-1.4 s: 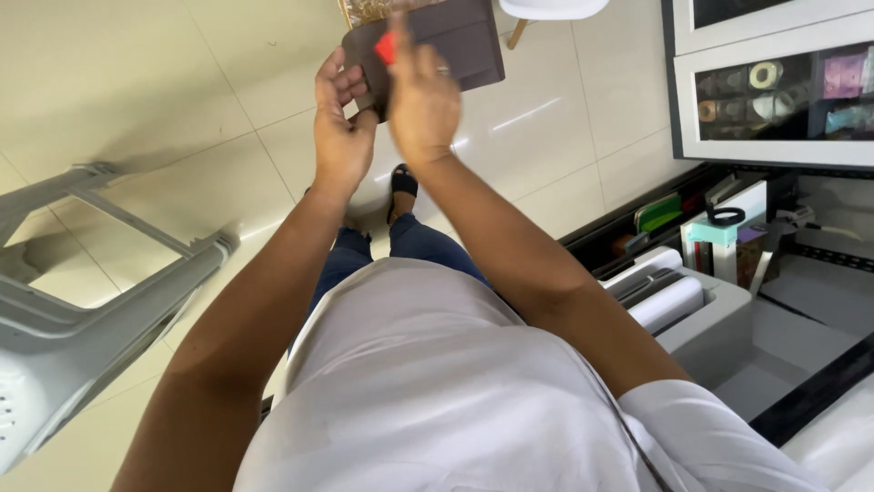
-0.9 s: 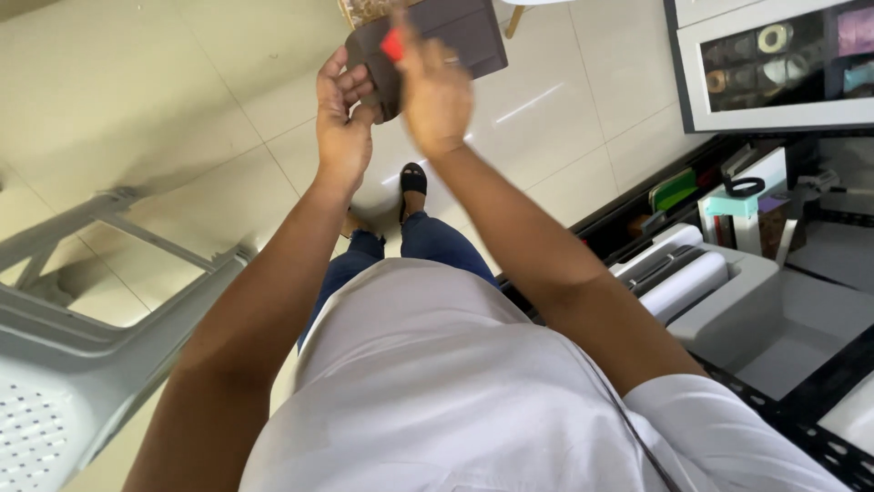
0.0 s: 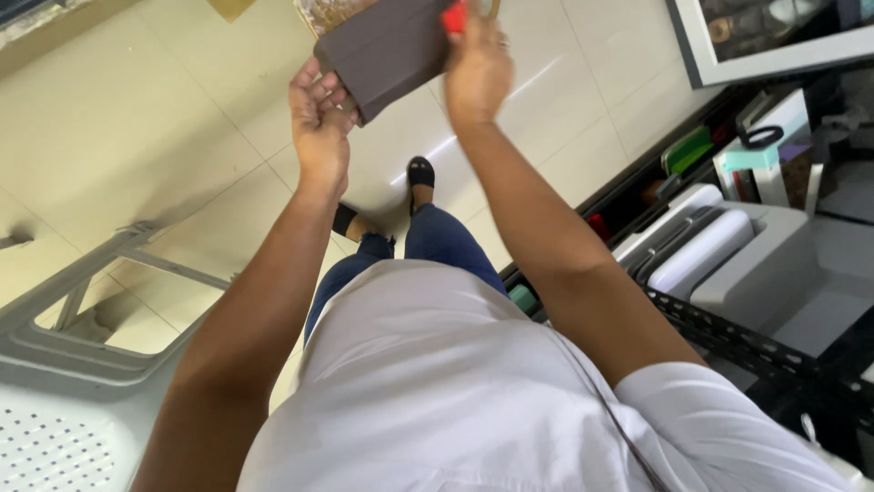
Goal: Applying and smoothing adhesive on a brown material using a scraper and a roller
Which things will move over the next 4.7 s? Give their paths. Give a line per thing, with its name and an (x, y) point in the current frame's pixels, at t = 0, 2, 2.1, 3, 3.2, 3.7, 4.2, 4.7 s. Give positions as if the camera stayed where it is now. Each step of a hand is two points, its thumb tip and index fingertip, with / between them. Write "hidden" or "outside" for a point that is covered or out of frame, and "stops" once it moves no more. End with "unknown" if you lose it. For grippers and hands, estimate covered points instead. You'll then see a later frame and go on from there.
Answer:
red plastic scraper: (457, 19) hidden outside stops
box with brown covering sheet: (389, 55) (405, 33) (402, 30) (404, 39) (394, 34) (396, 40) (370, 44) (374, 46)
left hand: (337, 115)/(314, 67) (424, 63)/(419, 44) (421, 61)/(416, 43) (437, 89)/(386, 27) (406, 87)/(328, 48) (410, 100)/(405, 25) (389, 97)/(412, 34) (394, 91)/(415, 36)

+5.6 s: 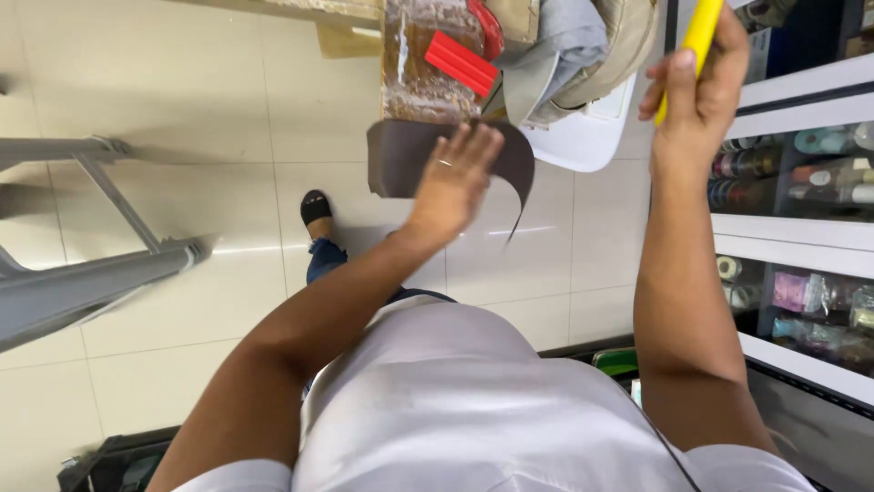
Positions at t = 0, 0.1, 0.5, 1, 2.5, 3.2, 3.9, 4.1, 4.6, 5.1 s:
box with brown covering sheet: (444, 161) (463, 168) (376, 165) (382, 169) (382, 172) (385, 174) (380, 175) (377, 175) (371, 158) (382, 168)
small roller with yellow handle: (706, 16) (710, 60) (519, 214) (497, 197) (527, 198) (496, 194) (470, 218) (440, 221) (396, 184) (384, 226)
left hand: (481, 176)/(497, 136) (404, 162)/(415, 119) (412, 228)/(381, 189) (410, 180)/(380, 190) (402, 199)/(375, 172) (414, 185)/(377, 177) (426, 207)/(395, 190) (390, 189)/(376, 195) (389, 217)/(379, 184) (405, 182)/(388, 161)
right hand: (688, 52)/(717, 12) (686, 106)/(712, 76) (545, 229)/(532, 217) (524, 206)/(508, 193) (551, 210)/(539, 197) (523, 205)/(506, 195) (489, 248)/(482, 219) (453, 256)/(447, 226) (397, 220)/(401, 190) (384, 264)/(392, 234)

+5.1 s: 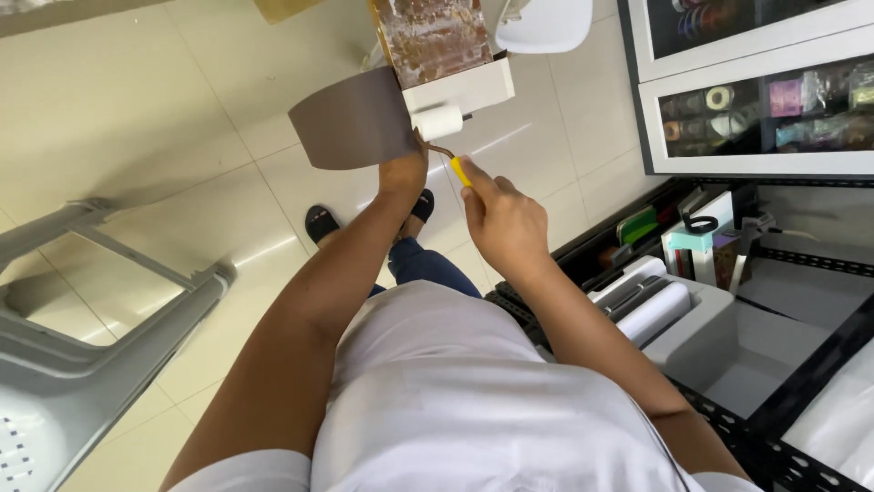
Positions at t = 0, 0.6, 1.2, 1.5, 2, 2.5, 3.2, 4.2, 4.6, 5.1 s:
box with brown covering sheet: (400, 107) (397, 100) (397, 101) (397, 99) (397, 102) (397, 103) (396, 101) (384, 107) (411, 96) (420, 96)
small roller with yellow handle: (453, 159) (450, 138) (446, 120) (498, 129) (495, 85) (506, 75) (584, 57) (527, 99) (563, 83) hidden
left hand: (428, 113)/(403, 97) (425, 120)/(397, 107) (428, 116)/(400, 111) (432, 123)/(406, 108) (432, 121)/(398, 102) (431, 115)/(392, 98) (441, 111)/(391, 105) (406, 134)/(387, 121) (447, 114)/(408, 97) (473, 119)/(417, 115)
right hand: (468, 195)/(463, 164) (464, 175)/(459, 143) (461, 158)/(457, 124) (518, 167)/(508, 140) (525, 95)/(506, 76) (538, 71)/(513, 67) (614, 58)/(594, 45) (555, 99)/(538, 100) (593, 88)/(580, 85) outside

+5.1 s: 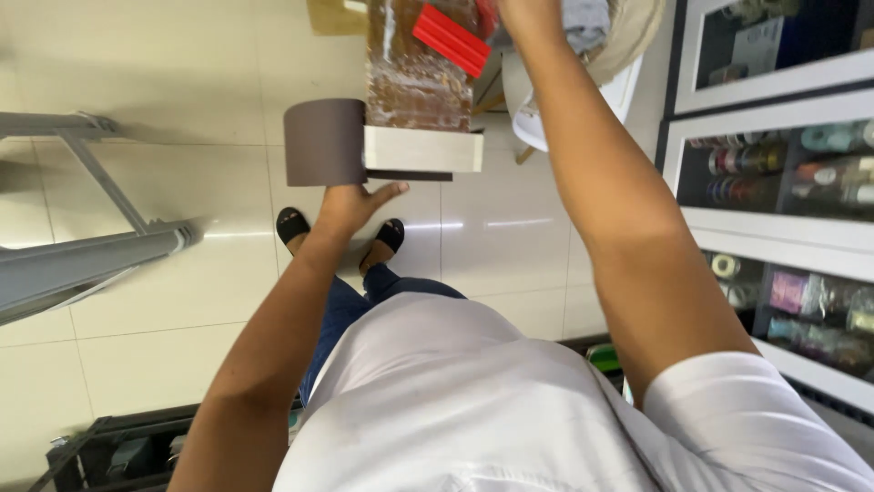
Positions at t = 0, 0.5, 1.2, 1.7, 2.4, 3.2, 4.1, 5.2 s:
red plastic scraper: (452, 41) (452, 41) (452, 41) (452, 41) (452, 41) (348, 146) (357, 79) (360, 173)
box with brown covering sheet: (369, 146) (278, 124) (465, 142) (464, 144) (424, 144) (403, 172) (395, 154) (417, 138)
left hand: (408, 186)/(366, 163) (317, 170)/(283, 120) (363, 135)/(366, 124) (365, 147)/(362, 144) (366, 145)/(364, 151) (373, 161)/(299, 146) (370, 157)/(349, 144) (377, 124)/(343, 112)

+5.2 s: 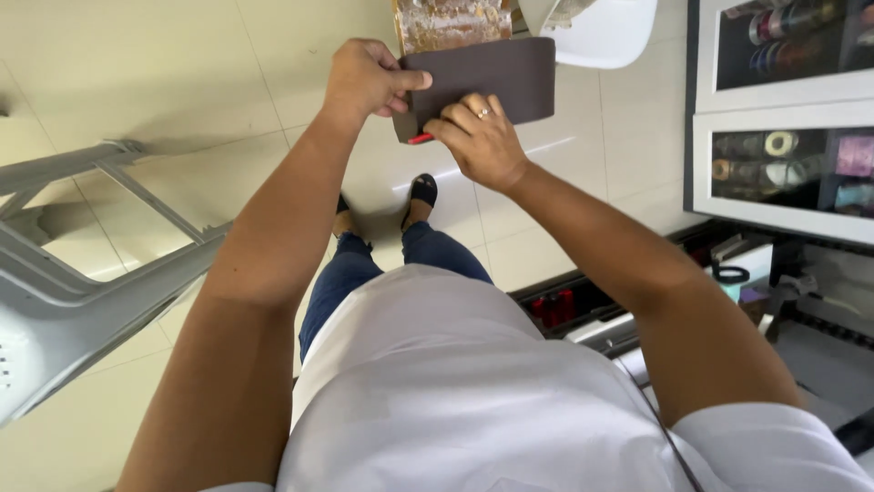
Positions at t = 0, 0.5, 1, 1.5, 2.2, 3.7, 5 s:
red plastic scraper: (429, 137) (426, 115) (417, 79) (498, 81) (537, 87) (496, 92) (479, 72)
box with brown covering sheet: (475, 85) (480, 83) (479, 88) (482, 81) (487, 86) (497, 79) (489, 86)
left hand: (431, 80)/(394, 76) (426, 69)/(393, 70) (412, 39)/(394, 61) (439, 128)/(410, 101) (435, 131)/(409, 102) (449, 126)/(409, 97) (433, 129)/(403, 100)
right hand: (444, 119)/(425, 117) (440, 108)/(429, 101) (445, 83)/(424, 72) (501, 99)/(504, 84) (521, 107)/(524, 96) (499, 116)/(507, 103) (478, 93)/(487, 75)

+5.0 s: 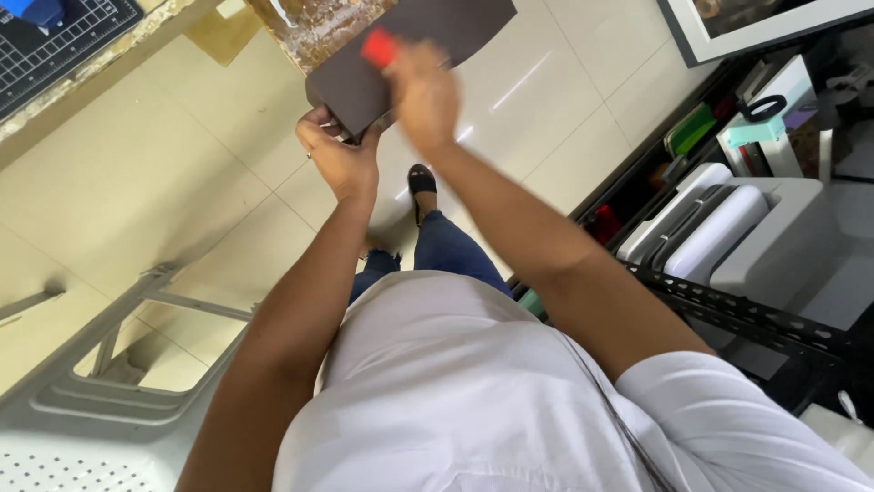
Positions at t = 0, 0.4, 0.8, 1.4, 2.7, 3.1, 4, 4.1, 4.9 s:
red plastic scraper: (382, 51) (429, 42) (459, 112) (459, 126) (417, 13) (403, 26) (361, 93) (341, 77) (344, 68)
box with brown covering sheet: (400, 57) (404, 58) (411, 45) (379, 74) (421, 44) (415, 56) stops
left hand: (372, 125)/(331, 113) (384, 119)/(334, 111) (401, 108)/(397, 80) (418, 47)/(438, 40) (420, 75)/(415, 61) (412, 96)/(384, 75) (398, 108)/(301, 112) (397, 108)/(302, 113) (398, 108)/(314, 108)
right hand: (393, 71)/(393, 49) (440, 71)/(430, 59) (462, 118)/(464, 61) (460, 129)/(453, 80) (427, 15)/(419, 8) (409, 25)/(398, 15) (371, 81)/(359, 82) (356, 74)/(343, 73) (363, 65)/(342, 56)

